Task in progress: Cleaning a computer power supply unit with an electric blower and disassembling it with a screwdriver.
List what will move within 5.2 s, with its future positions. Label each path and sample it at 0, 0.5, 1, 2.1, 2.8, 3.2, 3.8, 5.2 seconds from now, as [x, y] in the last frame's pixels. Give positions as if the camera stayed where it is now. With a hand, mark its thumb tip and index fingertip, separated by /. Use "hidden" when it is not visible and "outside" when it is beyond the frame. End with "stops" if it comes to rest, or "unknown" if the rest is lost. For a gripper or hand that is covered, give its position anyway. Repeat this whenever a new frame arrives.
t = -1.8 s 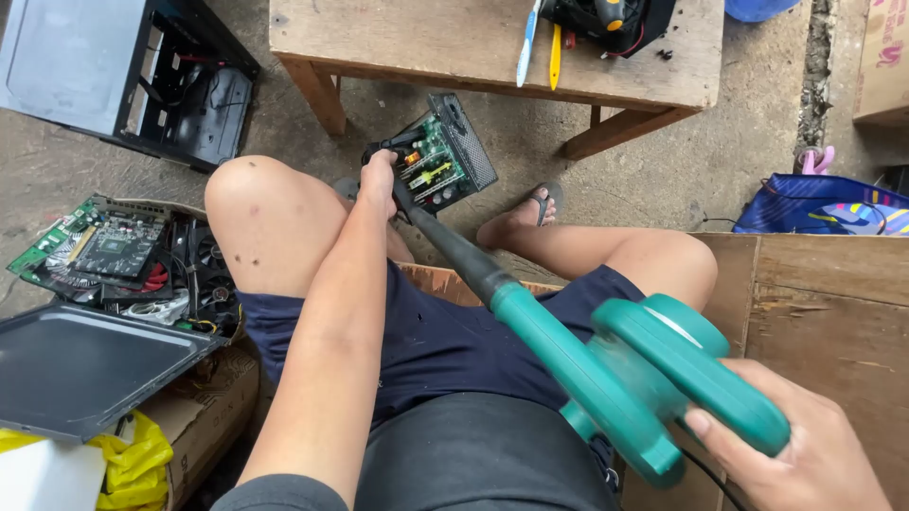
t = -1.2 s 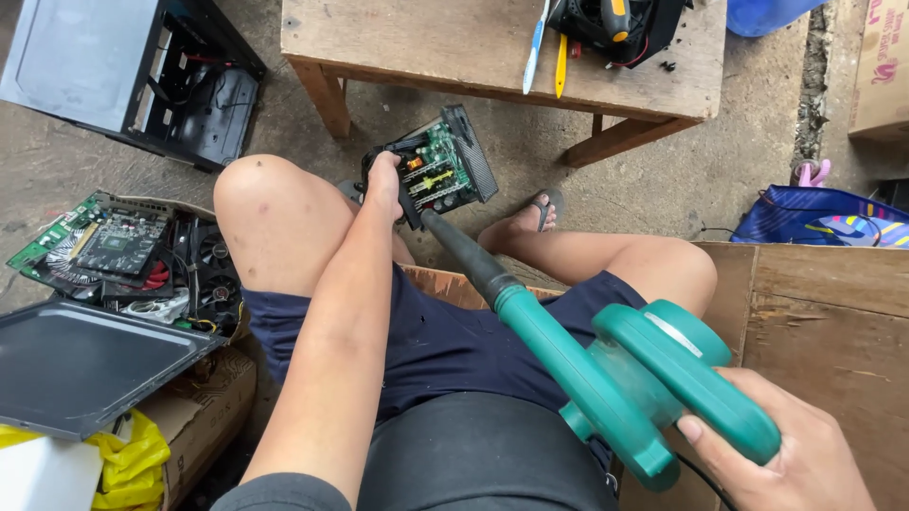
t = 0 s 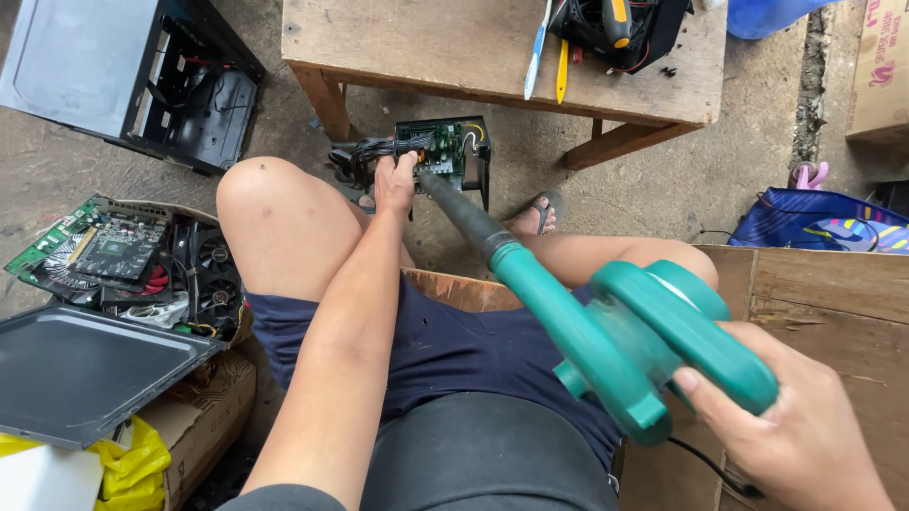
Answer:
open power supply unit with cables: [438, 156] [447, 173] [457, 197] [457, 186] [473, 194] [477, 188] [482, 182] [478, 155]
teal electric blower: [618, 338] [740, 408] [806, 445] hidden hidden hidden hidden hidden
black power supply cover with fan: [616, 28] [616, 28] [616, 28] [616, 28] [616, 28] [616, 2] outside outside
black and yellow screwdriver: [618, 21] [618, 21] [618, 21] [618, 21] [618, 21] [609, 1] outside outside
left hand: [410, 152]/[404, 163] [413, 140]/[403, 165] [430, 135]/[415, 172] [439, 154]/[435, 173] [462, 156]/[426, 169] [467, 149]/[436, 168] [465, 137]/[432, 160] [457, 130]/[434, 130]

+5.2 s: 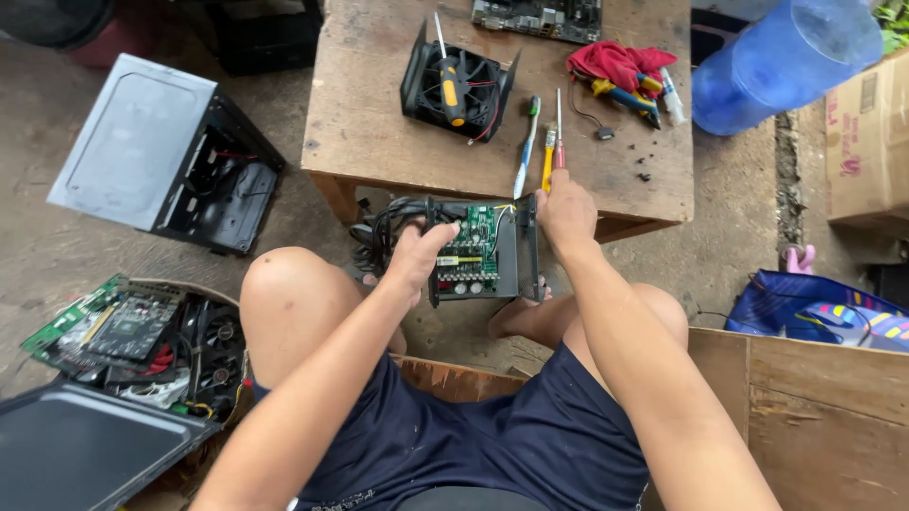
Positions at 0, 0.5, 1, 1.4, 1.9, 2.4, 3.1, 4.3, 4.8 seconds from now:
open power supply unit with cables: [474, 251] [453, 242] [459, 227] [456, 220] [445, 224] [452, 217] stops
small yellow paintbrush: [548, 159] [549, 165] [539, 250] [470, 279] [491, 269] [457, 264] [439, 283] [443, 291] [445, 256]
left hand: [455, 231]/[435, 226] [437, 218]/[423, 217] [428, 197]/[419, 203] [436, 223]/[429, 222] [421, 236]/[403, 205] [427, 247]/[405, 197] [425, 247]/[400, 194] [439, 252]/[401, 198] [447, 258]/[411, 198]
right hand: [539, 194]/[552, 186] [543, 198]/[554, 197] [574, 291]/[561, 274] [494, 286]/[488, 278] [505, 279]/[498, 267] [474, 263]/[471, 258] [452, 293]/[450, 282] [448, 312]/[445, 303] [460, 249]/[456, 245]

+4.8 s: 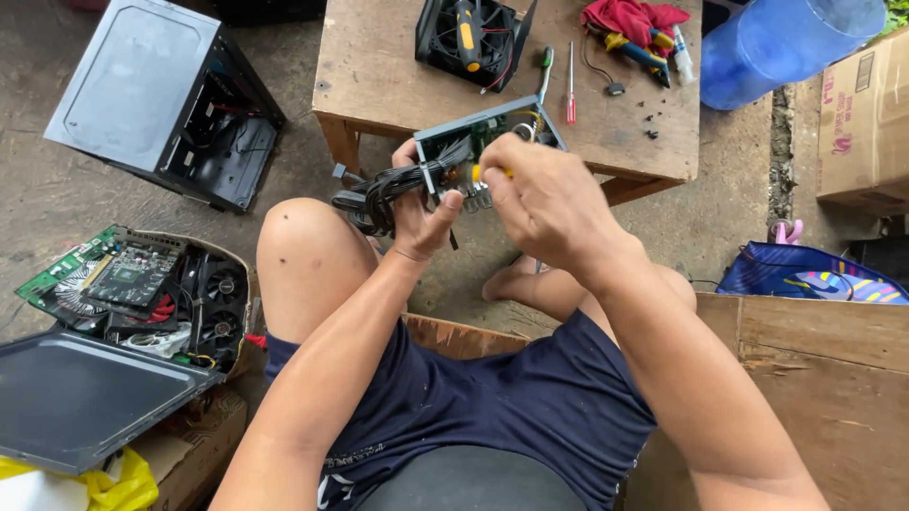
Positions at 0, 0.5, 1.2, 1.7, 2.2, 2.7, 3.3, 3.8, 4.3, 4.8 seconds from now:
open power supply unit with cables: [472, 150] [475, 152] [499, 157] [510, 159] [520, 163] [519, 156] [505, 164] [510, 168] [512, 175] [509, 181]
small yellow paintbrush: [479, 173] [535, 220] [543, 218] [546, 214] [537, 222] [527, 240] [522, 254] [531, 192] [514, 199] [508, 247]
left hand: [465, 197]/[429, 139] [449, 180]/[425, 138] [481, 189]/[448, 140] [489, 189]/[456, 139] [500, 195]/[464, 143] [501, 183]/[462, 138] [467, 157]/[450, 134] [446, 169]/[475, 179] [451, 163]/[467, 138] [461, 173]/[461, 124]
right hand: [489, 173]/[484, 172] [567, 216]/[547, 215] [544, 217]/[538, 215] [544, 216]/[537, 210] [531, 219]/[529, 218] [515, 242]/[515, 230] [511, 253]/[505, 252] [543, 208]/[519, 178] [521, 212]/[497, 192] [512, 254]/[488, 252]

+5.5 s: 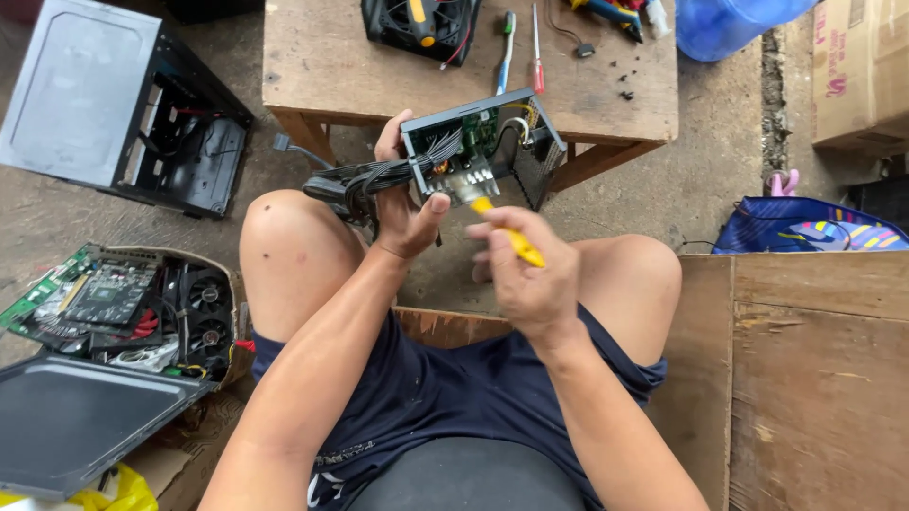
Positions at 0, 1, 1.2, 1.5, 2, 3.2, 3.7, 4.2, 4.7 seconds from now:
open power supply unit with cables: [474, 153] [476, 156] [465, 144] [473, 140] [481, 145] [451, 146] [467, 151] [435, 174] [443, 182]
small yellow paintbrush: [497, 223] [538, 189] [559, 230] [472, 231] [492, 209] [474, 251] [509, 245] [548, 105] [506, 53]
left hand: [446, 204]/[402, 111] [441, 192]/[415, 111] [429, 168]/[403, 98] [449, 168]/[415, 100] [460, 174]/[423, 101] [367, 135]/[399, 134] [404, 117]/[428, 140] [408, 158]/[383, 163] [393, 159]/[416, 171]
right hand: [495, 232]/[479, 217] [545, 178]/[525, 178] [573, 224]/[553, 221] [472, 239]/[464, 226] [492, 204]/[478, 201] [490, 259]/[475, 265] [519, 252]/[504, 244] [564, 127]/[561, 106] [555, 92]/[563, 69]

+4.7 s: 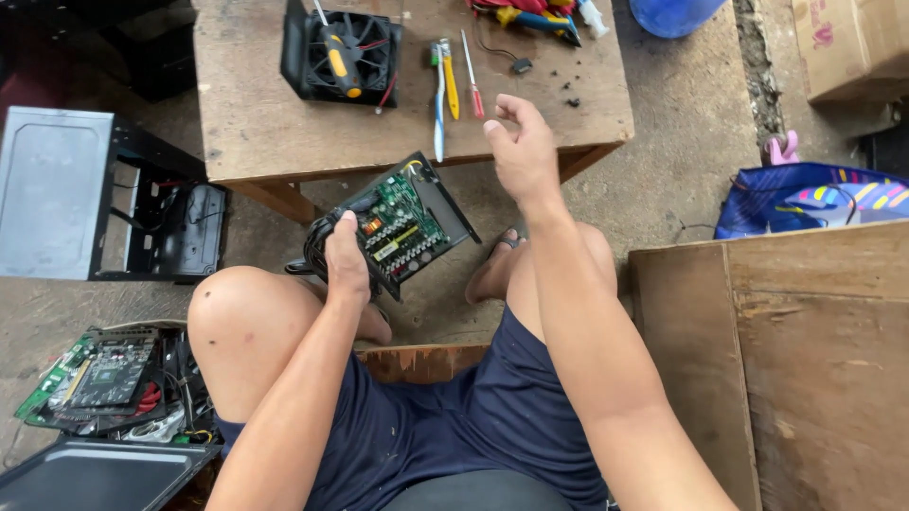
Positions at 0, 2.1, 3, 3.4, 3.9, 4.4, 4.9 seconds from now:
open power supply unit with cables: [401, 227] [412, 209] [382, 220] [390, 222] [393, 226] [396, 225] [387, 224]
teal electric blower: hidden outside [673, 465] [649, 484] [633, 472] [603, 486] [621, 443]
left hand: [345, 215]/[373, 221] [376, 195]/[381, 204] [344, 209]/[353, 235] [348, 211]/[358, 238] [351, 219]/[344, 204] [354, 219]/[363, 244] [352, 222]/[340, 203]
right hand: [491, 124]/[498, 97] outside [788, 495]/[782, 443] outside outside outside [706, 478]/[722, 455]

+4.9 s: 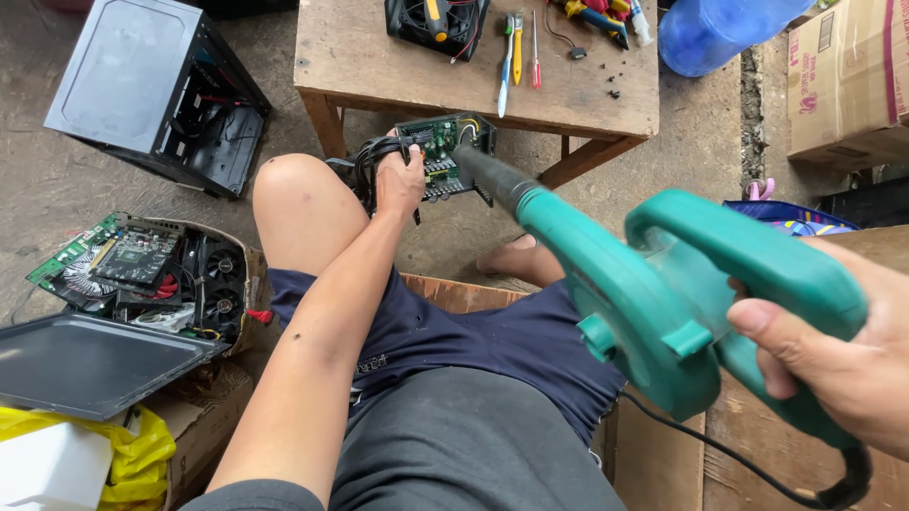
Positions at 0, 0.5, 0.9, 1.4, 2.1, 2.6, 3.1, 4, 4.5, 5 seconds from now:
open power supply unit with cables: [440, 156] [451, 166] [446, 175] [446, 181] [444, 177] [450, 192] [450, 194] [443, 189] [448, 186] [451, 201]
teal electric blower: [665, 291] [653, 314] [650, 321] [656, 315] [676, 317] [663, 311] [645, 308] [692, 360] [707, 415] [717, 451]
left hand: [412, 144]/[401, 129] [408, 138]/[416, 148] [412, 146]/[409, 159] [432, 160]/[418, 168] [441, 163]/[412, 147] [429, 161]/[419, 186] [427, 161]/[420, 183] [418, 155]/[409, 182] [418, 151]/[410, 168] [432, 166]/[414, 174]
right hand: [734, 302]/[743, 298] [727, 339]/[736, 345] [717, 340]/[729, 350] [709, 335]/[730, 348] [734, 321]/[736, 317] [722, 324]/[736, 336] [707, 328]/[718, 335] [786, 361]/[744, 358] unknown

